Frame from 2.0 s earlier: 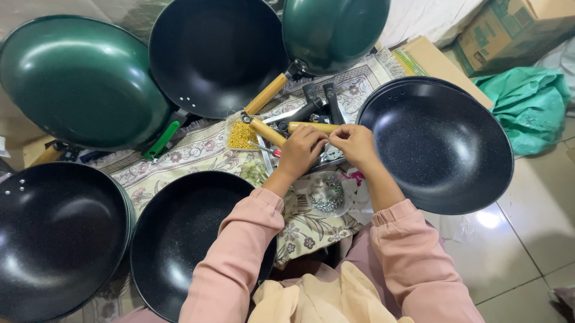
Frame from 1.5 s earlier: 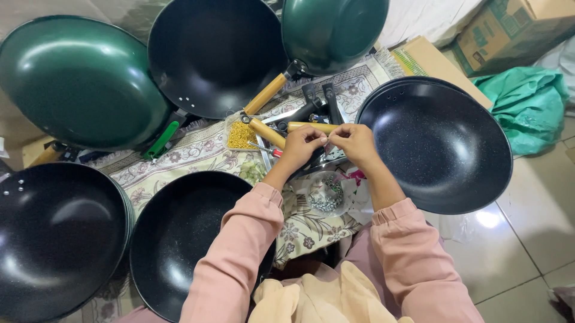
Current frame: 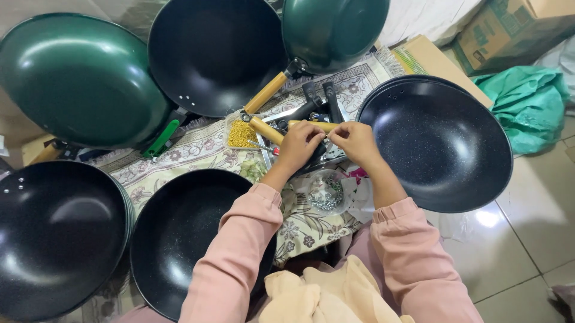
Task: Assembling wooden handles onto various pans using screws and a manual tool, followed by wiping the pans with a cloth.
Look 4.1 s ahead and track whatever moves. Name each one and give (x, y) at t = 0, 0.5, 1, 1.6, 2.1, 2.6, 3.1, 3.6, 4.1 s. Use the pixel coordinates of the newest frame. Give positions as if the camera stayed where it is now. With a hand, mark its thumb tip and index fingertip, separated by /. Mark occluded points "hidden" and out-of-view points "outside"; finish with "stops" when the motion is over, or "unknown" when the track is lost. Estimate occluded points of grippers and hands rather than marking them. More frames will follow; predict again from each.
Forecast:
pale green wiping cloth: (254, 170) (254, 170) hidden hidden (269, 193) (250, 193) (247, 209) (242, 224) (245, 195)
left hand: (324, 137)/(322, 135) (309, 144)/(310, 140) (282, 209)/(278, 201) (278, 197)/(279, 206) (271, 216)/(263, 191) (268, 229)/(239, 192) (219, 205)/(232, 211) (242, 230)/(238, 210) (226, 218)/(198, 188)
right hand: (332, 138)/(334, 136) (330, 135)/(331, 133) (288, 198)/(284, 191) (282, 197)/(283, 196) (278, 195)/(277, 182) (259, 196)/(252, 187) (263, 175)/(266, 176) (250, 234)/(240, 215) (252, 198)/(255, 188)

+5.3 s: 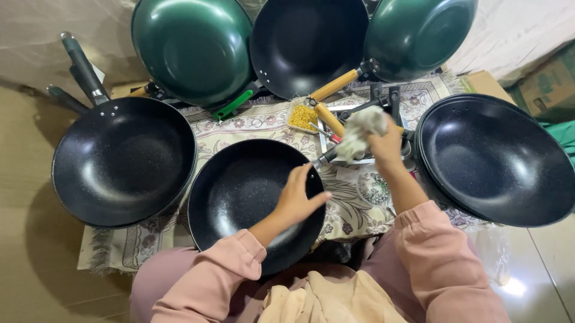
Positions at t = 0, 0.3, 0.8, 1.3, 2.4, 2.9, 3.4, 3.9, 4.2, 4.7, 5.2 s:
pale green wiping cloth: (361, 131) (367, 126) (319, 153) (365, 127) (312, 163) (310, 181) (309, 184) (297, 171) (314, 181) (295, 217) (263, 176)
left hand: (330, 194)/(310, 163) (328, 213)/(313, 178) (326, 213)/(314, 181) (327, 212)/(315, 180) (327, 216)/(318, 185) (327, 215)/(306, 209) (304, 193)/(285, 162) (286, 164)/(281, 143) (322, 193)/(312, 172) (292, 203)/(301, 203) (256, 163)/(247, 156)
right hand: (361, 136)/(369, 113) (354, 131)/(364, 118) (320, 159)/(315, 159) (372, 130)/(362, 127) (317, 169)/(308, 153) (309, 194)/(305, 179) (352, 172)/(336, 159) (352, 172)/(342, 160) stops

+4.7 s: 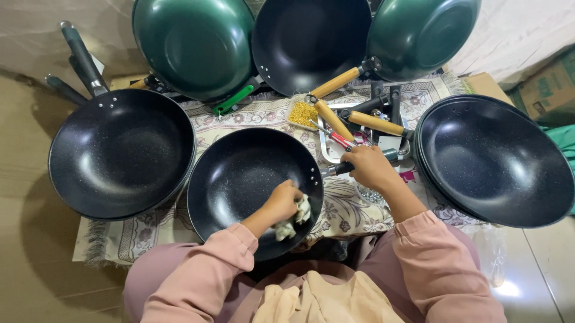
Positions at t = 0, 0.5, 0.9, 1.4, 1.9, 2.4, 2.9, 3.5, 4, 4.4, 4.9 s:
black wok with dark green handle: (255, 193) (255, 193) (254, 194) (256, 192) (258, 191) (260, 183) stops
pale green wiping cloth: (295, 216) (264, 174) (295, 180) (298, 160) (243, 150) (228, 192) (287, 219) (258, 164) (297, 176) (289, 204) (253, 218)
left hand: (292, 203)/(301, 203) (256, 162)/(248, 154) (282, 182)/(295, 167) (304, 152)/(306, 156) (241, 131)/(242, 136) (229, 175)/(220, 173) (282, 214)/(288, 197) (240, 159)/(240, 158) (296, 187)/(301, 173) (310, 209)/(298, 208) (248, 227)/(254, 215)

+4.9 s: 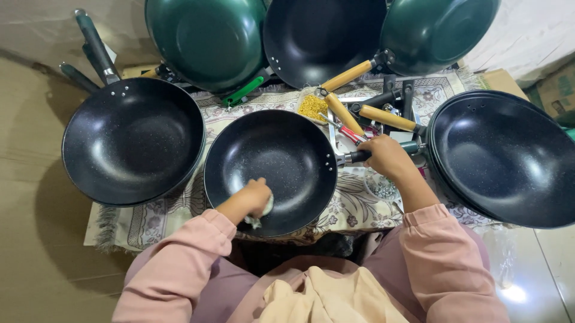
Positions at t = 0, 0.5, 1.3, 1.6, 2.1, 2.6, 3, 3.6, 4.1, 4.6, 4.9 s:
pale green wiping cloth: (261, 208) (221, 194) (301, 195) (275, 159) (300, 163) (235, 147) (258, 216) (301, 183) (286, 143) (330, 165) (327, 148)
left hand: (255, 217)/(262, 205) (231, 183)/(229, 181) (305, 196)/(308, 187) (276, 161)/(279, 152) (301, 174)/(309, 161) (250, 146)/(248, 145) (259, 194)/(260, 194) (301, 179)/(302, 169) (286, 140)/(282, 131) (335, 174)/(332, 163) (327, 159)/(330, 150)

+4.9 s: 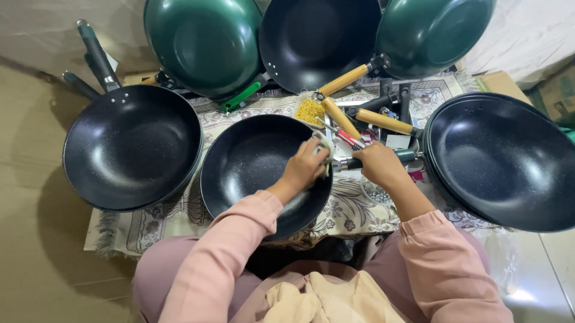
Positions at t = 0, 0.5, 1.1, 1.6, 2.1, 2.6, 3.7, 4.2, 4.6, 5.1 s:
pale green wiping cloth: (323, 151) (236, 140) (248, 220) (256, 203) (270, 162) (281, 212) (262, 233) (293, 170) (245, 157) (300, 168)
left hand: (323, 161)/(326, 153) (248, 126)/(248, 129) (250, 213)/(252, 203) (259, 191)/(260, 183) (265, 169)/(275, 164) (282, 214)/(287, 210) (269, 219)/(272, 215) (296, 182)/(300, 178) (250, 149)/(252, 148) (296, 175)/(305, 163)

